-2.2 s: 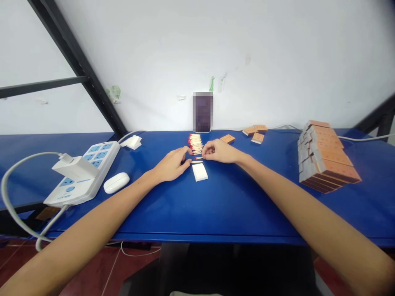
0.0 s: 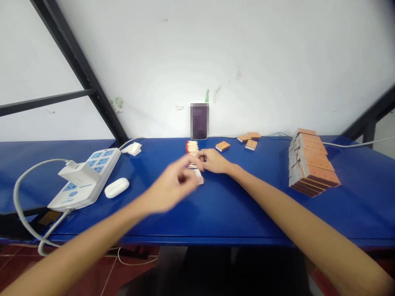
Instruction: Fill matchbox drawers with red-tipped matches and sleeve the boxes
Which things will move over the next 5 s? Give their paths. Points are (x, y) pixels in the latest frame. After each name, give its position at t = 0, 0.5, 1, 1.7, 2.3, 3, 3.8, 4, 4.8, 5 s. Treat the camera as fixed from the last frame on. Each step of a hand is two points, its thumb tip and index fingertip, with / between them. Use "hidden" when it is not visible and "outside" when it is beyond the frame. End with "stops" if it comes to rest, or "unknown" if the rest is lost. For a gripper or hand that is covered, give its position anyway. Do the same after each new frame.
left hand: (206, 181)/(202, 177) (192, 163)/(191, 160) (192, 167)/(191, 167) (193, 167)/(192, 165) (188, 163)/(191, 160) (187, 163)/(192, 159) (193, 167)/(192, 163) (193, 164)/(191, 164) (195, 183)/(200, 175) (196, 182)/(197, 170)
right hand: (198, 163)/(198, 165) (202, 158)/(199, 158) (199, 158)/(197, 160) (199, 160)/(198, 161) (202, 158)/(197, 159) (204, 159)/(194, 157) (196, 163)/(196, 165) (194, 166)/(196, 165) (200, 162)/(202, 165) (201, 162)/(201, 163)

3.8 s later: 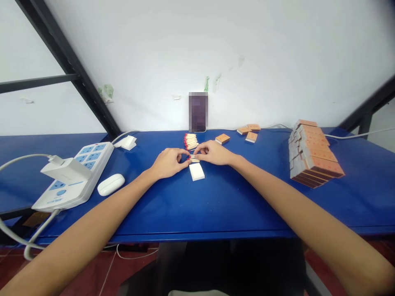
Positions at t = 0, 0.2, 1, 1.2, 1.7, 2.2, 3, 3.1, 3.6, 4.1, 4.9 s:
small bunch of red-tipped matches: (194, 160) (194, 158) (196, 155) (197, 155) (194, 157) (192, 156) (192, 155) (194, 154) (196, 164) (197, 172) (197, 172)
left hand: (191, 161)/(190, 157) (191, 158)/(189, 158) (194, 178)/(199, 169) (195, 177)/(196, 164) (193, 158)/(194, 157) (190, 157)/(189, 156) (190, 155)/(188, 156) (191, 156)/(189, 159) (195, 166)/(190, 170) (189, 163)/(184, 168) (188, 152)/(188, 154)
right hand: (195, 157)/(194, 158) (193, 160)/(194, 158) (199, 156)/(200, 159) (200, 155)/(199, 156) (195, 157)/(195, 159) (191, 156)/(193, 155) (195, 154)/(196, 154) (197, 155)/(199, 158) (198, 168)/(204, 171) (203, 161)/(206, 164) (206, 159)/(206, 161)

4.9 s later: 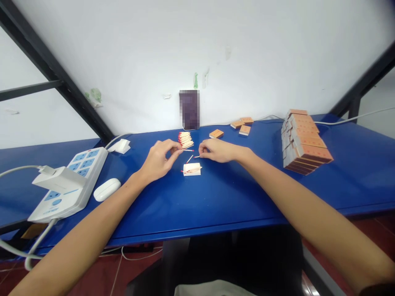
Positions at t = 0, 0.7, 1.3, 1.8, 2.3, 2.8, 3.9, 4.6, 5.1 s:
white matchbox drawer: (192, 169) (192, 169) (192, 168) (192, 169) (189, 169) (189, 169) (181, 153) (187, 157) (194, 173)
small bunch of red-tipped matches: (192, 169) (192, 169) (192, 168) (190, 169) (189, 168) (189, 168) (180, 153) (187, 158) (194, 174)
left hand: (182, 151)/(181, 152) (183, 161)/(195, 160) (183, 173)/(177, 172) (183, 171)/(179, 177) (188, 164)/(183, 171) (186, 166)/(179, 169) (183, 158)/(181, 152) (187, 163)/(187, 153) (195, 176)/(195, 164)
right hand: (200, 156)/(201, 158) (195, 156)/(196, 158) (195, 163)/(197, 164) (196, 172)/(194, 167) (193, 171)/(194, 167) (197, 161)/(196, 161) (201, 147)/(201, 150) (200, 144)/(201, 143) (197, 150)/(193, 149)

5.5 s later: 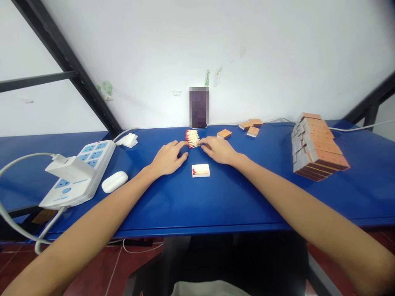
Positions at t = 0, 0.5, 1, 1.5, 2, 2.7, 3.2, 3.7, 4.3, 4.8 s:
left hand: (187, 153)/(189, 146) (188, 154)/(191, 147) (188, 153)/(192, 147) (188, 153)/(191, 148) (188, 156)/(194, 154) (188, 155)/(193, 150) (189, 156)/(195, 152) (189, 155)/(194, 149) stops
right hand: (203, 146)/(198, 146) (203, 147)/(197, 143) (201, 148)/(201, 150) (202, 152)/(203, 154) (203, 154)/(202, 153) (201, 153)/(202, 155) stops

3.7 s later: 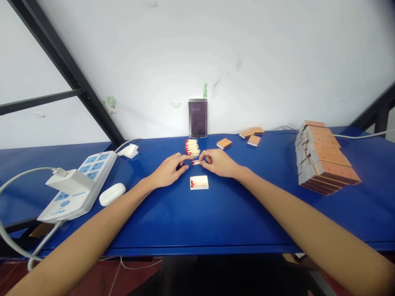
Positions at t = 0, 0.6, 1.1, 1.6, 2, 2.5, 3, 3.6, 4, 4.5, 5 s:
right hand: (202, 163)/(201, 164) (201, 160)/(199, 164) (200, 161)/(200, 167) (202, 161)/(198, 163) (202, 162)/(196, 162) (202, 158)/(197, 162) (201, 159)/(196, 157) (202, 158)/(196, 156) (201, 158)/(196, 156) (202, 159)/(196, 158) (199, 165)/(196, 164)

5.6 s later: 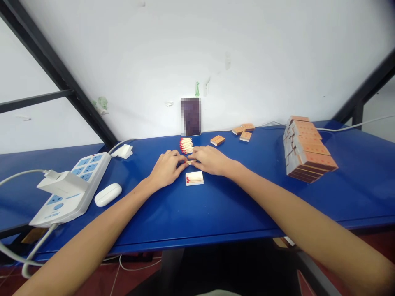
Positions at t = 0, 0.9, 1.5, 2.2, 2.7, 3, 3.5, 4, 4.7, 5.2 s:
white matchbox drawer: (194, 178) (194, 178) (194, 178) (194, 178) (194, 178) (196, 178) (195, 178) (194, 177) (192, 168) (193, 167)
small bunch of red-tipped matches: (189, 162) (189, 161) (189, 162) (189, 163) (193, 168) (194, 175) (194, 177) (193, 177) (192, 168) (193, 166)
left hand: (189, 164)/(188, 164) (188, 163)/(185, 166) (188, 164)/(184, 166) (187, 164)/(184, 167) (190, 171)/(184, 177) (192, 177)/(187, 179) (192, 185)/(188, 177) (190, 184)/(187, 178) (186, 174)/(184, 165) (176, 163)/(180, 154)
right hand: (191, 163)/(190, 163) (192, 161)/(192, 163) (191, 161)/(191, 162) (191, 164)/(193, 165) (194, 170)/(200, 175) (196, 176)/(202, 179) (195, 175)/(196, 177) (195, 177)/(198, 177) (195, 177)/(194, 166) (196, 174)/(198, 166)

